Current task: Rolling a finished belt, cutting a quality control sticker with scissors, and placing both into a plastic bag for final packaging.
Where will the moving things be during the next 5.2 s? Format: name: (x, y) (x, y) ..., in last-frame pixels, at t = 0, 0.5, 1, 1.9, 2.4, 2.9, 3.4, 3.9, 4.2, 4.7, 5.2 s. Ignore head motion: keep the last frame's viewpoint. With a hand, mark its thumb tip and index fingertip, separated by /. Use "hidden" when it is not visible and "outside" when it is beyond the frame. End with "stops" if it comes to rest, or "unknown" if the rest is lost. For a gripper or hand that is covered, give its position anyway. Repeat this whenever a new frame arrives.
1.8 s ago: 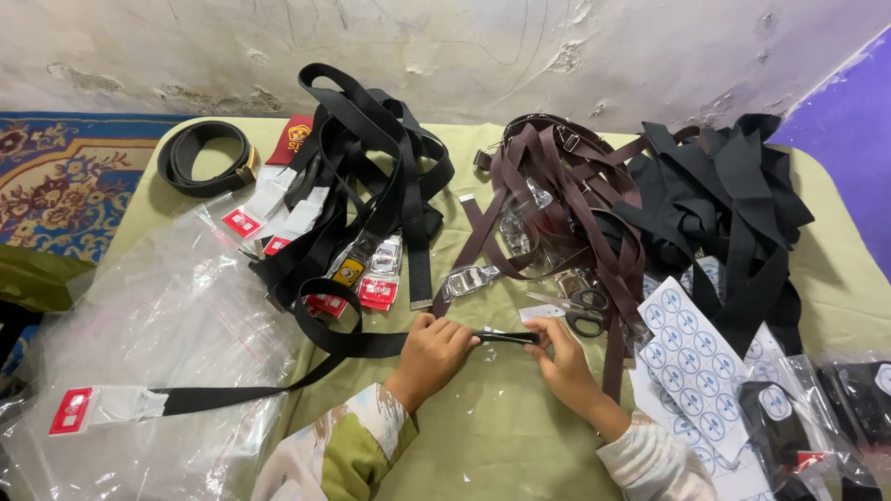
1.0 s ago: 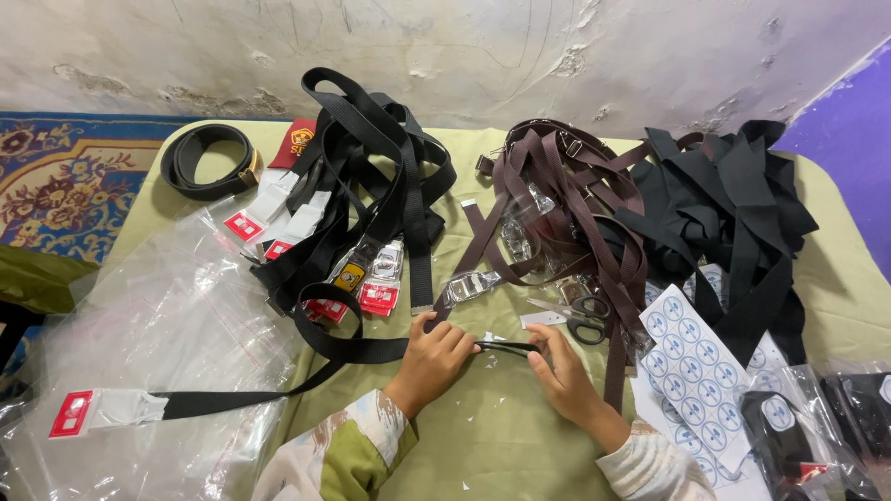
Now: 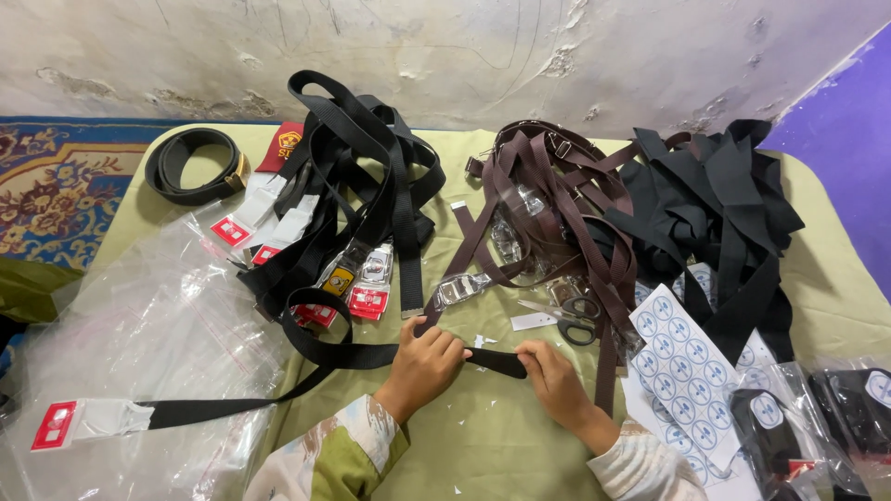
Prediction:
left hand: (465, 343)/(457, 349) (465, 344)/(457, 352) (465, 344)/(459, 350) (470, 348)/(461, 345) (476, 354)/(462, 349) (476, 353)/(464, 348) (486, 361)/(467, 348) (477, 355)/(460, 347) (471, 355)/(467, 351) (474, 360)/(470, 350) (473, 372)/(475, 368)
right hand: (522, 359)/(520, 350) (522, 358)/(519, 351) (521, 357)/(520, 350) (523, 353)/(524, 345) (513, 354)/(514, 346) (510, 358)/(516, 350) (518, 354)/(512, 348) (516, 363)/(512, 350) (514, 372)/(516, 361) (498, 406)/(494, 390) (493, 393)/(494, 386)

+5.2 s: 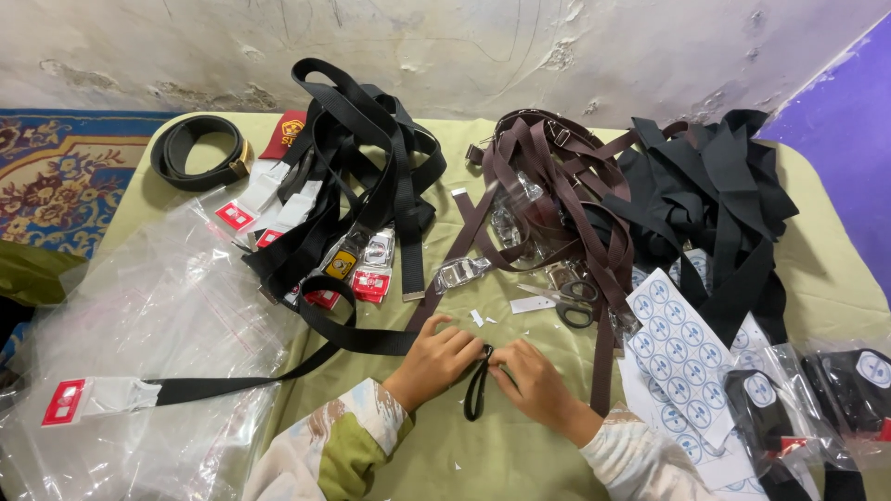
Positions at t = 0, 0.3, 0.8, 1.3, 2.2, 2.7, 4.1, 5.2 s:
black webbing belt with red and white buckle: (359, 340) (363, 341) (378, 323) (379, 316) (381, 313) (380, 313) (380, 292) (392, 301)
left hand: (474, 348)/(477, 343) (477, 353)/(485, 337) (485, 336)/(478, 310) (471, 332)/(474, 310) (480, 336)/(493, 315) (480, 340)/(489, 322) (475, 333)/(461, 310) (472, 327)/(465, 317)
right hand: (494, 369)/(495, 362) (493, 365)/(491, 350) (532, 322)/(536, 311) (525, 329)/(522, 313) (523, 330)/(518, 314) (521, 329)/(515, 316) (498, 377)/(495, 364) (509, 348)/(516, 330)

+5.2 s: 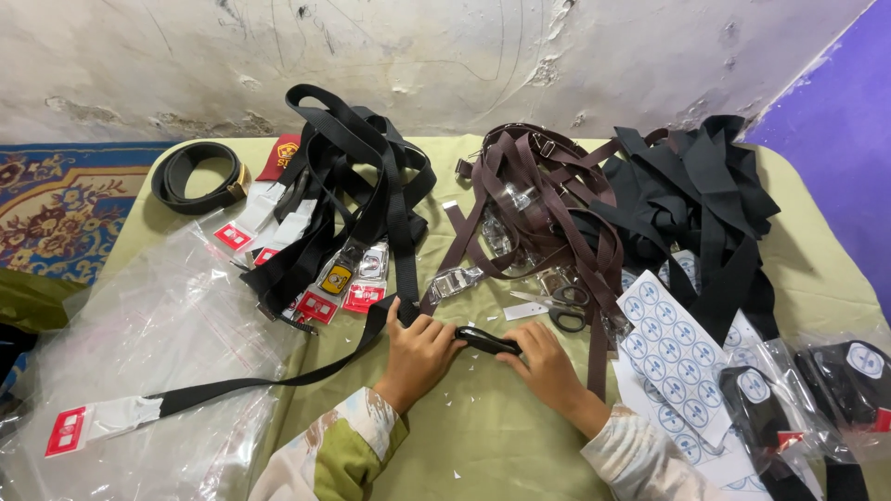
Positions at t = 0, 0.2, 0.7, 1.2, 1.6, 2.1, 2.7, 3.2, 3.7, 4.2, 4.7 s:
black webbing belt with red and white buckle: (383, 313) (382, 314) (384, 335) (376, 356) (371, 361) (366, 363) (375, 373) (378, 379) (382, 372) (381, 369) (392, 372)
left hand: (462, 336)/(455, 326) (460, 336)/(453, 331) (475, 363)/(476, 347) (464, 364)/(465, 342) (461, 358)/(464, 333) (460, 356)/(475, 327) (477, 367)/(470, 333) (475, 381)/(467, 343) (472, 360)/(464, 344) (464, 351)/(452, 348) (478, 369)/(477, 355)
right hand: (499, 356)/(506, 338) (486, 378)/(501, 352) (491, 389)/(482, 365) (484, 398)/(484, 378) (508, 359)/(513, 326) (503, 406)/(488, 370) (479, 418)/(467, 371) (488, 380)/(501, 360) (497, 371)/(490, 333) (505, 392)/(482, 363) (484, 415)/(479, 365)

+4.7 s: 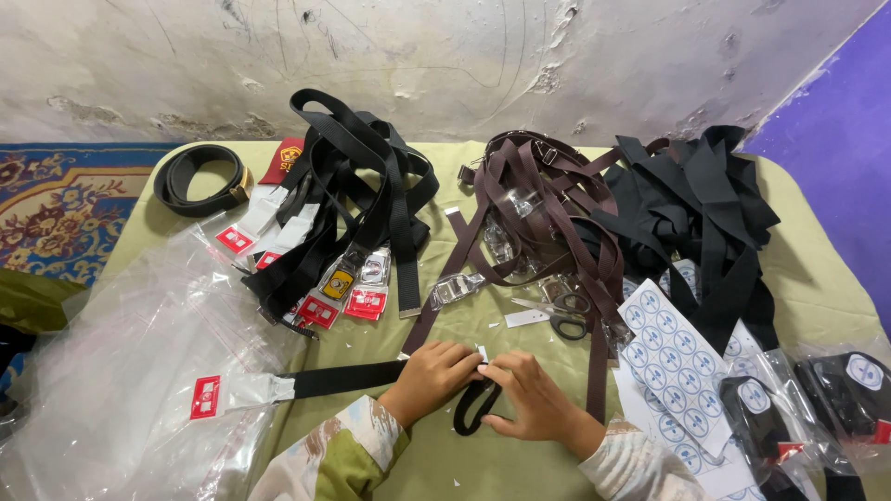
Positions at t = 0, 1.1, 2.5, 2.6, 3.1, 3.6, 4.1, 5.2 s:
black webbing belt with red and white buckle: (395, 373) (473, 354) (475, 353) (479, 347) (485, 354) (477, 403) (488, 370) (482, 370)
left hand: (480, 371)/(480, 357) (476, 360)/(466, 339) (459, 345)/(448, 343) (461, 346)/(445, 339) (464, 346)/(452, 338) (487, 385)/(474, 341) (487, 386)/(464, 337) (464, 360)/(468, 334)
right hand: (487, 417)/(482, 368) (503, 368)/(508, 335) (502, 362)/(514, 350) (510, 352)/(523, 342) (498, 376)/(505, 334) (481, 428)/(492, 360) (496, 382)/(505, 332) (507, 389)/(499, 358)

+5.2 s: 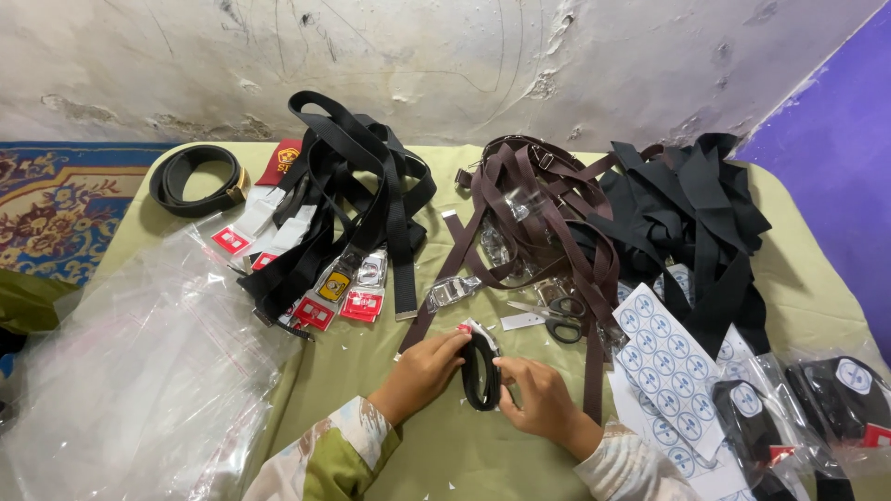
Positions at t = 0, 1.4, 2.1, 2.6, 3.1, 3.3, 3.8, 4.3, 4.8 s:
black webbing belt with red and white buckle: (480, 370) (466, 394) (457, 420) (469, 380) (495, 326) stops
clear plastic bag: hidden hidden hidden hidden hidden (200, 314) (256, 284) (404, 320) (394, 300)
left hand: (462, 361)/(466, 334) (459, 379)/(474, 364) (465, 393)/(469, 365) (414, 332)/(414, 301) (218, 328)/(167, 333) (223, 328)/(206, 327) (305, 300)/(281, 274) (477, 389)/(455, 315) (449, 350)/(448, 345)
right hand: (504, 390)/(497, 358) (484, 422)/(483, 371) (483, 467)/(474, 418) (488, 407)/(497, 387) (502, 359)/(516, 340) stops

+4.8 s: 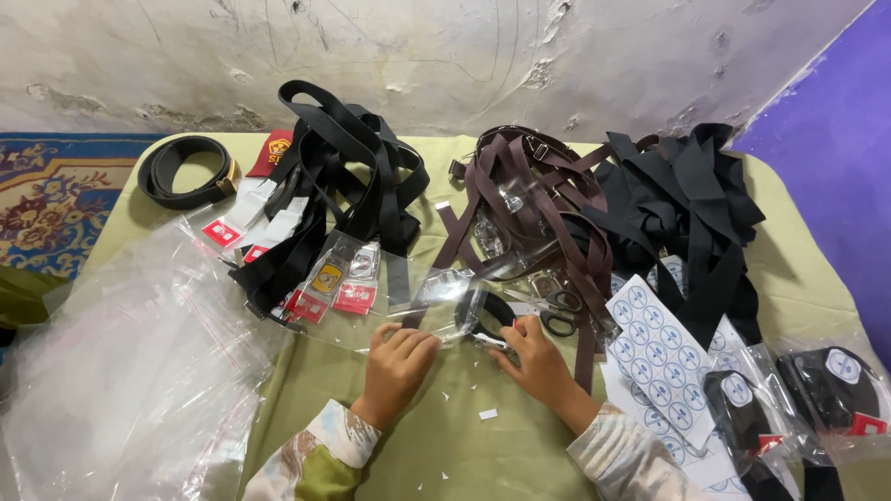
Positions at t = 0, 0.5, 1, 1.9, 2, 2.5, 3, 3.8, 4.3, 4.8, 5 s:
black webbing belt with red and white buckle: (484, 319) (483, 319) (467, 368) (450, 351) (452, 349) (481, 314) (457, 345) (449, 359) (448, 359) (457, 351) (455, 347)
clear plastic bag: (383, 295) (367, 302) (370, 297) (406, 314) (410, 314) (456, 275) (448, 303) (433, 306) (427, 313) (446, 321) (455, 318)
left hand: (439, 345)/(438, 340) (428, 335)/(417, 341) (425, 339)/(411, 339) (466, 381)/(479, 369) (466, 383)/(481, 374) (413, 354)/(393, 325) (422, 336)/(420, 300) (429, 356)/(400, 298) (430, 368)/(431, 319) (447, 377)/(454, 341) (440, 366)/(451, 331)
right hand: (496, 353)/(502, 332) (493, 352)/(500, 335) (496, 391)/(494, 371) (479, 380)/(481, 365) (485, 376)/(480, 356) (492, 356)/(498, 335) (490, 371)/(481, 354) (476, 388)/(469, 367) (477, 392)/(477, 367) (482, 385)/(491, 373) (482, 383)/(477, 372)

